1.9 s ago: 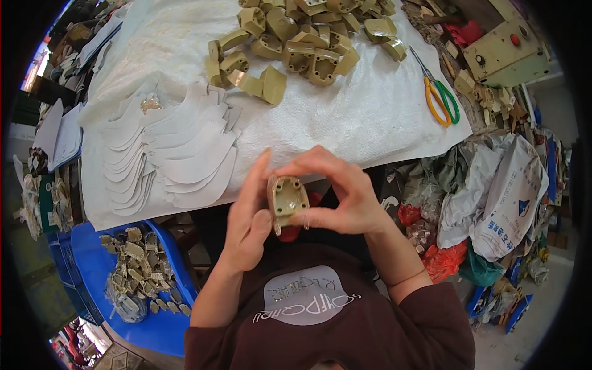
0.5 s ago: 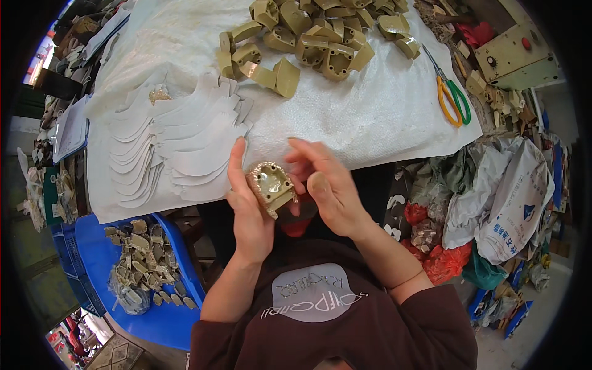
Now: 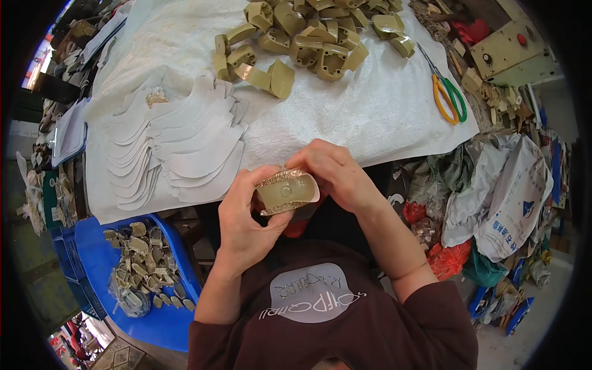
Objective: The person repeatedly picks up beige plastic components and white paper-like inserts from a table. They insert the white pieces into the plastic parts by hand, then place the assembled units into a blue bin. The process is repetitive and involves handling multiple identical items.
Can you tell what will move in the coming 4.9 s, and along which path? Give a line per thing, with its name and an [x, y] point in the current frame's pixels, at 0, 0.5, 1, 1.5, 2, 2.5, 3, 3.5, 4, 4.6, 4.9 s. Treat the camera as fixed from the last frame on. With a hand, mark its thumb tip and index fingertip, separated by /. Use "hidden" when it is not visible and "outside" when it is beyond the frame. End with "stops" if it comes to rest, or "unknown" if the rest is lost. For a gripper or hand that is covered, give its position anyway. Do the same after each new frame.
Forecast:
beige heel with glittery gold wrap: [286, 192] [292, 194] [286, 184] [260, 194] [129, 260] hidden hidden hidden hidden hidden hidden
beige plastic heel block: [280, 79] [280, 79] [280, 79] [280, 79] [280, 79] [280, 79] [280, 79] [287, 91] [305, 114] [335, 155] [283, 199]
curved white-backed glitter strip: [196, 148] [196, 148] [196, 148] [196, 148] [196, 148] [204, 159] [247, 159] [214, 102] [268, 100] [246, 159] [241, 184]
beige plastic heel block: [254, 76] [254, 76] [254, 76] [254, 76] [254, 76] [254, 76] [254, 76] [264, 88] [280, 91] [304, 95] [304, 95]
left hand: [291, 210]/[273, 168] [301, 206]/[278, 178] [304, 187]/[274, 173] [275, 198]/[239, 184] [131, 253]/[113, 254] [183, 172]/[164, 142] [233, 163]/[254, 144] [208, 110]/[227, 79] [273, 98]/[296, 77] [232, 164]/[251, 140] [243, 191]/[266, 164]
right hand: [304, 159]/[292, 168] [305, 164]/[294, 171] [306, 160]/[284, 156] [271, 190]/[260, 163] [227, 159]/[214, 147] [233, 150]/[231, 149] [290, 138]/[285, 129] [290, 102]/[292, 76] [328, 101]/[322, 93] [331, 168]/[337, 134] [289, 192]/[290, 185]

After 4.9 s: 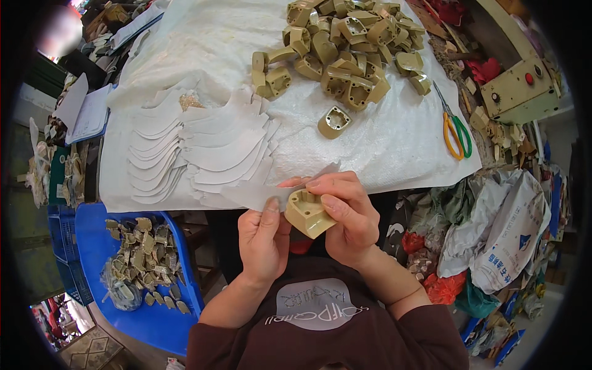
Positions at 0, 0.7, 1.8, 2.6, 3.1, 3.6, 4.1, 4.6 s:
beige plastic heel block: [308, 213] [303, 198] [305, 212] [305, 216] [297, 214] [306, 209] [310, 218] [297, 206]
curved white-backed glitter strip: [273, 194] [277, 192] [296, 205] [323, 197] [311, 207] [312, 198] [320, 213] [305, 200]
left hand: [270, 201]/[293, 180] [265, 204]/[275, 180] [311, 213]/[299, 210] [290, 222]/[290, 222] [295, 224]/[288, 224] [301, 224]/[300, 225] [305, 223]/[298, 225] [295, 212]/[289, 211]
right hand: [312, 208]/[320, 200] [308, 202]/[311, 192] [311, 226]/[305, 213] [359, 186]/[339, 189] [316, 210]/[310, 198] [327, 206]/[310, 199] [320, 213]/[304, 189] [321, 201]/[313, 160]

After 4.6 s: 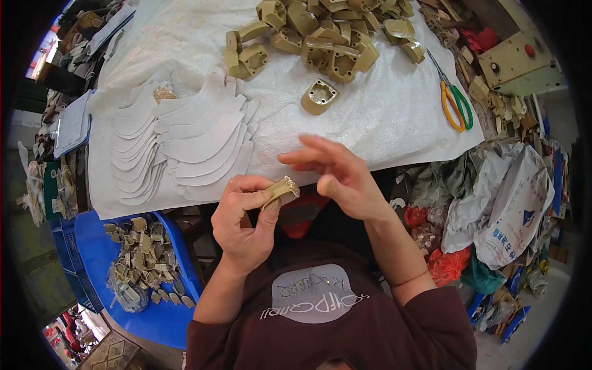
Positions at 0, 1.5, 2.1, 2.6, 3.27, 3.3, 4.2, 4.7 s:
beige plastic heel block: [281, 192] [283, 200] [282, 203] [273, 188] [294, 196] [295, 198] [294, 186] [241, 194]
curved white-backed glitter strip: [290, 185] [276, 178] [272, 185] [266, 169] [295, 180] [293, 182] [293, 164] [247, 178]
left hand: [281, 199]/[273, 199] [278, 201]/[274, 156] [265, 194]/[256, 153] [237, 180]/[254, 144] [286, 209]/[281, 170] [287, 209]/[282, 171] [307, 188]/[280, 176] [249, 203]/[218, 186]
right hand: [309, 185]/[297, 140] [289, 216]/[286, 173] [291, 202]/[267, 178] [288, 189]/[278, 159] [305, 161]/[300, 171] [304, 164]/[302, 173] [305, 169]/[288, 157] [270, 180]/[264, 154]

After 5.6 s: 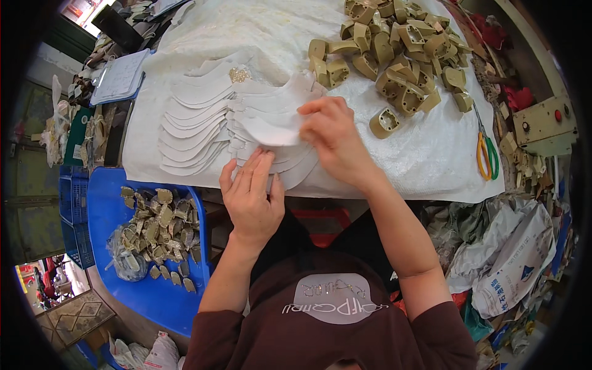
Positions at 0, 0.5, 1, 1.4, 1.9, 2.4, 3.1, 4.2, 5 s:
beige plastic heel block: [384, 122] [381, 124] [401, 139] [394, 185] [358, 198] [356, 187] [359, 194] [349, 209] [352, 209]
curved white-backed glitter strip: [273, 132] [306, 157] [317, 163] [324, 173] [331, 180] [333, 177] [349, 191] [372, 195] [366, 203]
left hand: [269, 178]/[271, 154] [301, 158]/[319, 141] [311, 168]/[325, 148] [309, 174]/[330, 160] [326, 191]/[344, 172] [313, 188]/[320, 166] [347, 197]/[346, 182] [345, 219]/[348, 219] [348, 218]/[343, 219]
right hand: [309, 133]/[307, 133] [366, 135]/[375, 122] [403, 152]/[414, 129] [390, 187]/[409, 167] [359, 196]/[379, 188] [358, 194]/[372, 186] [355, 204]/[361, 189] [395, 189]/[374, 183] [367, 212]/[355, 187]

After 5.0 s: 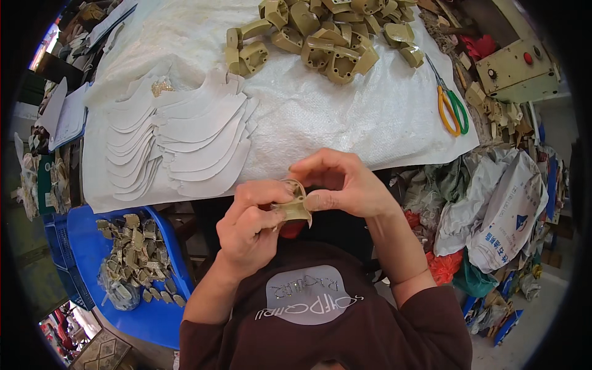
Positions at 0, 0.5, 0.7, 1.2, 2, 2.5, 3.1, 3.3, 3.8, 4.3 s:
beige plastic heel block: [293, 201] [286, 189] [291, 186] [300, 189] [295, 206] [282, 196] [277, 182] [298, 176] [293, 189] [298, 185]
curved white-backed glitter strip: [303, 192] [299, 183] [299, 178] [311, 185] [289, 184] [270, 174] [267, 173] [305, 170] [289, 173] [299, 162]
left hand: [291, 211]/[281, 215] [287, 197]/[275, 185] [294, 193]/[286, 181] [298, 200]/[291, 194] [270, 194]/[274, 147] [262, 186]/[254, 147] [285, 202]/[242, 139] [304, 202]/[271, 149] [290, 206]/[281, 170] [308, 189]/[285, 175]
right hand: [307, 202]/[292, 175] [309, 189]/[300, 164] [298, 187]/[300, 176] [326, 195]/[312, 168] [296, 193]/[281, 179] [293, 193]/[272, 174] [283, 187]/[287, 148] [305, 180]/[303, 155] [302, 168]/[297, 170] [309, 156]/[292, 151]

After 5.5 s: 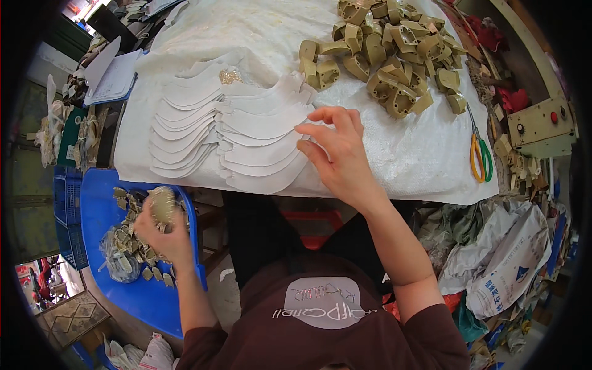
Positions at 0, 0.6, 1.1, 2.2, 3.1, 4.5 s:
curved white-backed glitter strip: [262, 127] [258, 123] [295, 150] [306, 157] [305, 169] [323, 188]
beige plastic heel block: hidden hidden [420, 102] [397, 147] [418, 203] [351, 180]
beige plastic heel block: hidden hidden [400, 101] [380, 131] [377, 136] [377, 136]
beige plastic heel block: hidden hidden [382, 86] [360, 110] [357, 116] [357, 116]
left hand: [174, 211]/[148, 198] [250, 161]/[250, 134] [305, 174]/[311, 145] [294, 161]/[317, 147] [294, 174]/[312, 153] [275, 191]/[298, 174]
right hand: [303, 146]/[300, 132] [292, 131]/[287, 130] [335, 172]/[338, 164] [389, 154]/[391, 142] [405, 204]/[420, 188] [358, 196]/[351, 181]

